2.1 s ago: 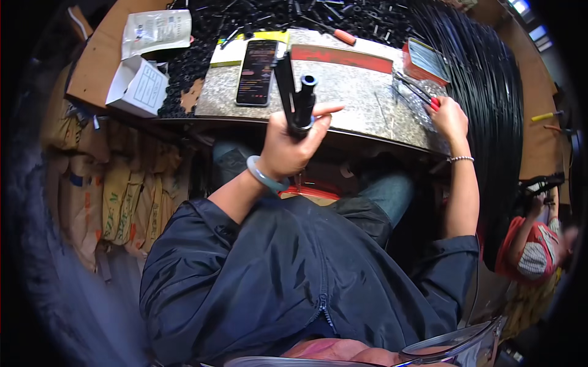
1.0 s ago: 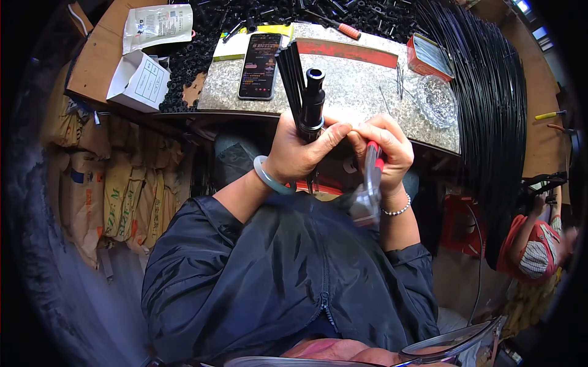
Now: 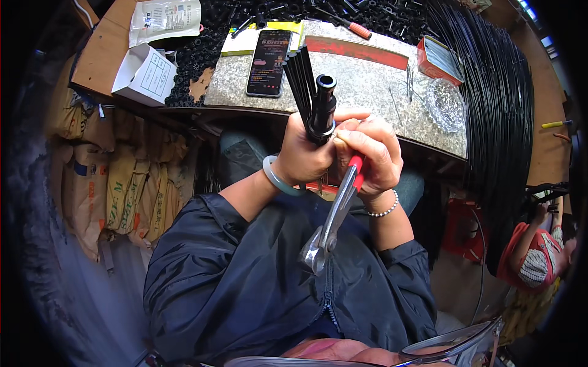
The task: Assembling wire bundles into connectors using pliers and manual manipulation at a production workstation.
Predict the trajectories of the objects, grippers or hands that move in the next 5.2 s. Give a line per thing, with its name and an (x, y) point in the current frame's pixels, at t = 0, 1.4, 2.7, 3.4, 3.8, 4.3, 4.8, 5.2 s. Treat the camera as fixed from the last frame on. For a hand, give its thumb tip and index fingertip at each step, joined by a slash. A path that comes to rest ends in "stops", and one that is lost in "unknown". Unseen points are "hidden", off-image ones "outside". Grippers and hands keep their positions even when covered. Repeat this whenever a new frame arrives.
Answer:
red-handled pliers: (338, 209) (340, 201) (364, 147) (366, 137) (367, 138) (378, 104) (393, 115) (393, 115)
black rib bundle with tubular connector: (313, 106) (315, 103) (306, 90) (305, 87) (313, 81) (259, 71) (338, 168) (356, 176)
left hand: (359, 144)/(362, 113) (358, 140)/(362, 110) (333, 110)/(344, 100) (330, 105)/(343, 95) (335, 102)/(348, 91) (303, 69)/(323, 58) (295, 124)/(319, 146) (210, 96)/(208, 89)
right hand: (329, 151)/(344, 132) (329, 145)/(343, 125) (371, 177)/(375, 180) (371, 167)/(383, 161) (370, 165)/(382, 167) (387, 120)/(398, 101) (430, 232)/(417, 161) (348, 165)/(351, 171)

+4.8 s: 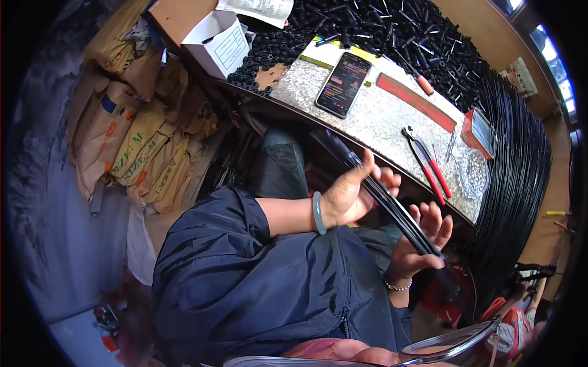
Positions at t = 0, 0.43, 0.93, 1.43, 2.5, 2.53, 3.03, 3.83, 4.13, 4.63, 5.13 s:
black rib bundle with tubular connector: (386, 200) (385, 212) (411, 189) (402, 185) (404, 183) (404, 183) (425, 191) (426, 194) (424, 190) (420, 191) (425, 179)
black plastic ring cap: hidden hidden hidden (454, 106) (455, 152) (455, 152) (454, 163) (457, 156) (454, 158) (450, 156) (447, 146)
left hand: (364, 151)/(376, 176) (276, 90)/(277, 82) (268, 85)/(265, 79) (446, 111)/(462, 98) (446, 163)/(463, 144) (446, 163)/(463, 145) (442, 172)/(460, 160) (442, 171)/(468, 142) (450, 171)/(463, 154) (444, 173)/(461, 150) (449, 170)/(471, 144)
right hand: (440, 274)/(446, 215) (381, 200)/(381, 206) (399, 185)/(407, 179) (400, 192)/(394, 189) (403, 183)/(391, 173) (402, 184)/(392, 174) (429, 184)/(428, 177) (430, 175)/(429, 172) (437, 181)/(430, 176) (432, 179)/(432, 174) (435, 176)/(400, 176)

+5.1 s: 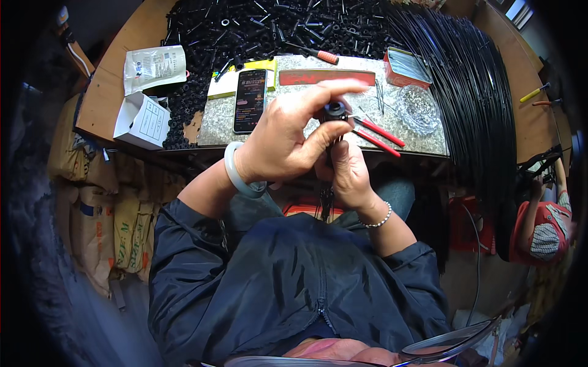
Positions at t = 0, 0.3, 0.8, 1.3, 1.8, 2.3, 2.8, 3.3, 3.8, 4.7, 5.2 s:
red-handled pliers: (372, 131) (372, 131) (372, 131) (372, 131) (356, 124) (327, 171) (311, 171) (302, 104) (339, 145) (317, 171) (329, 193)
black rib bundle with tubular connector: (331, 151) (329, 118) (322, 119) (291, 139) (283, 137) (293, 138) (286, 136) (307, 147) (274, 128) (281, 147) (289, 151)
black plastic ring cap: (335, 108) (329, 103) (324, 108) (290, 131) (282, 128) (292, 129) (285, 126) (307, 139) (273, 117) (281, 138) (290, 144)
left hand: (344, 130)/(355, 91) (347, 128)/(353, 69) (334, 118)/(333, 60) (323, 119)/(338, 128) (305, 115)/(318, 104) (309, 119)/(322, 108) (302, 110)/(316, 104) (325, 134)/(333, 124) (290, 107)/(303, 100) (301, 124)/(316, 115) (311, 133)/(327, 124)
right hand: (341, 142)/(316, 159) (328, 138)/(316, 132) (308, 146)/(314, 124) (325, 161)/(328, 148) (379, 156)/(376, 159) (365, 202)/(362, 202) (335, 207)/(339, 202) (320, 156)/(328, 137) (376, 168)/(380, 148) (353, 214)/(349, 178) (363, 234)/(341, 210)

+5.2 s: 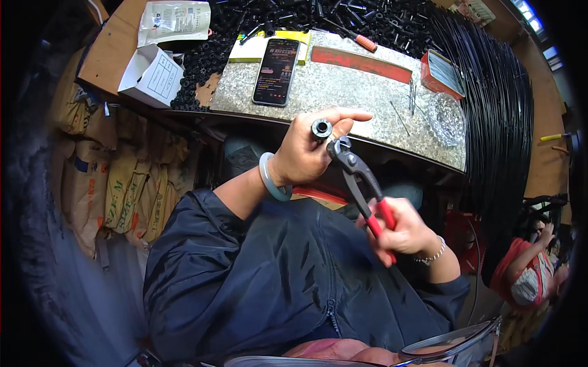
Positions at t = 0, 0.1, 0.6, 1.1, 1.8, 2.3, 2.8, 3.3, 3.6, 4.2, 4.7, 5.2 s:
red-handled pliers: (364, 193) (362, 189) (365, 179) (374, 170) (434, 102) (434, 99) (435, 97) (471, 95) (461, 127) (454, 174) (410, 194) (393, 205)
black rib bundle with tubular connector: (320, 135) (320, 135) (326, 137) (330, 139) (317, 131) (332, 137) (336, 140) (340, 143) (353, 154) (345, 155) stops
black plastic ring cap: (322, 128) (322, 128) (328, 129) (332, 131) (319, 123) (335, 129) (338, 132) (343, 136) (357, 147) (348, 148) stops
left hand: (350, 120)/(366, 114) (352, 123)/(367, 116) (355, 124)/(368, 120) (354, 123)/(368, 118) (347, 116)/(358, 110) (362, 122)/(376, 116) (365, 127)/(377, 122) (373, 131)/(383, 128) (384, 144)/(392, 140) (377, 144)/(382, 142) stops
right hand: (376, 236)/(358, 207) (370, 239)/(355, 202) (369, 214)/(371, 161) (375, 194)/(369, 186) (430, 120)/(435, 123) (441, 116)/(447, 116) (440, 112)/(447, 114) (448, 104)/(443, 111) (410, 130)/(403, 134) (393, 145)/(389, 139) (389, 141)/(395, 135) (372, 155)/(388, 147)

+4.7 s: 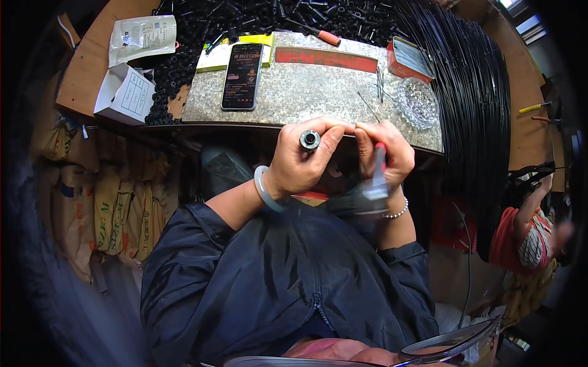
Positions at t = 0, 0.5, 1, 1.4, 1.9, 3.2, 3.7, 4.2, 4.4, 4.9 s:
red-handled pliers: (375, 179) (353, 191) (320, 210) (322, 211) (342, 133) (345, 138) (357, 111) (350, 108) (344, 106) (341, 106)
black rib bundle with tubular connector: (308, 147) (311, 149) (309, 149) (309, 150) (285, 118) (291, 106) (317, 125) (108, 134) (148, 183) (186, 190)
black plastic ring cap: (310, 139) (313, 142) (310, 141) (311, 142) (283, 108) (293, 94) (331, 67) hidden hidden hidden
left hand: (340, 132)/(347, 132) (340, 134)/(347, 135) (352, 155)/(349, 124) (353, 156)/(351, 118) (312, 100)/(328, 92) (323, 91)/(341, 90) (324, 156)/(320, 138) (123, 133)/(120, 118) (165, 202)/(157, 195) (199, 191)/(187, 187)
right hand: (356, 131)/(360, 124) (338, 146)/(353, 136) (314, 159)/(328, 145) (311, 158)/(328, 144) (363, 168)/(347, 144) (369, 166)/(379, 163) (369, 127)/(378, 109) (375, 123)/(380, 108) (372, 122)/(377, 105) (373, 127)/(375, 110)

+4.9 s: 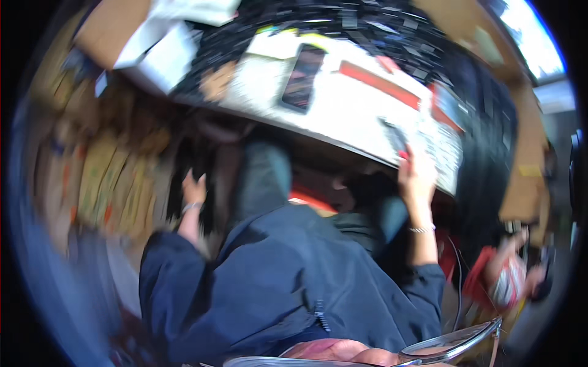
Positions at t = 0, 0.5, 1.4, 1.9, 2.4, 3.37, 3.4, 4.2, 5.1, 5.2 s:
red-handled pliers: (397, 139) (414, 157) stops
bunch of thin black ribs: hidden hidden hidden (512, 154) (495, 107) (414, 91) (415, 90) (434, 100) (375, 100) (366, 97)
left hand: (205, 174)/(192, 167) (275, 145)/(278, 144) (309, 160)/(311, 159) (319, 162)/(321, 160) (469, 144)/(463, 71) (436, 84)/(448, 73) (436, 86)/(448, 75) (455, 114)/(462, 94) (371, 71)/(395, 60) (357, 70)/(380, 55)
right hand: (407, 162)/(414, 148) (487, 172)/(495, 174) (491, 169)/(491, 169) (514, 160)/(517, 157) (497, 118)/(504, 102) (465, 161)/(470, 162) (463, 161)/(469, 162) (449, 163)/(449, 140) (383, 180)/(377, 178) (371, 174)/(368, 173)

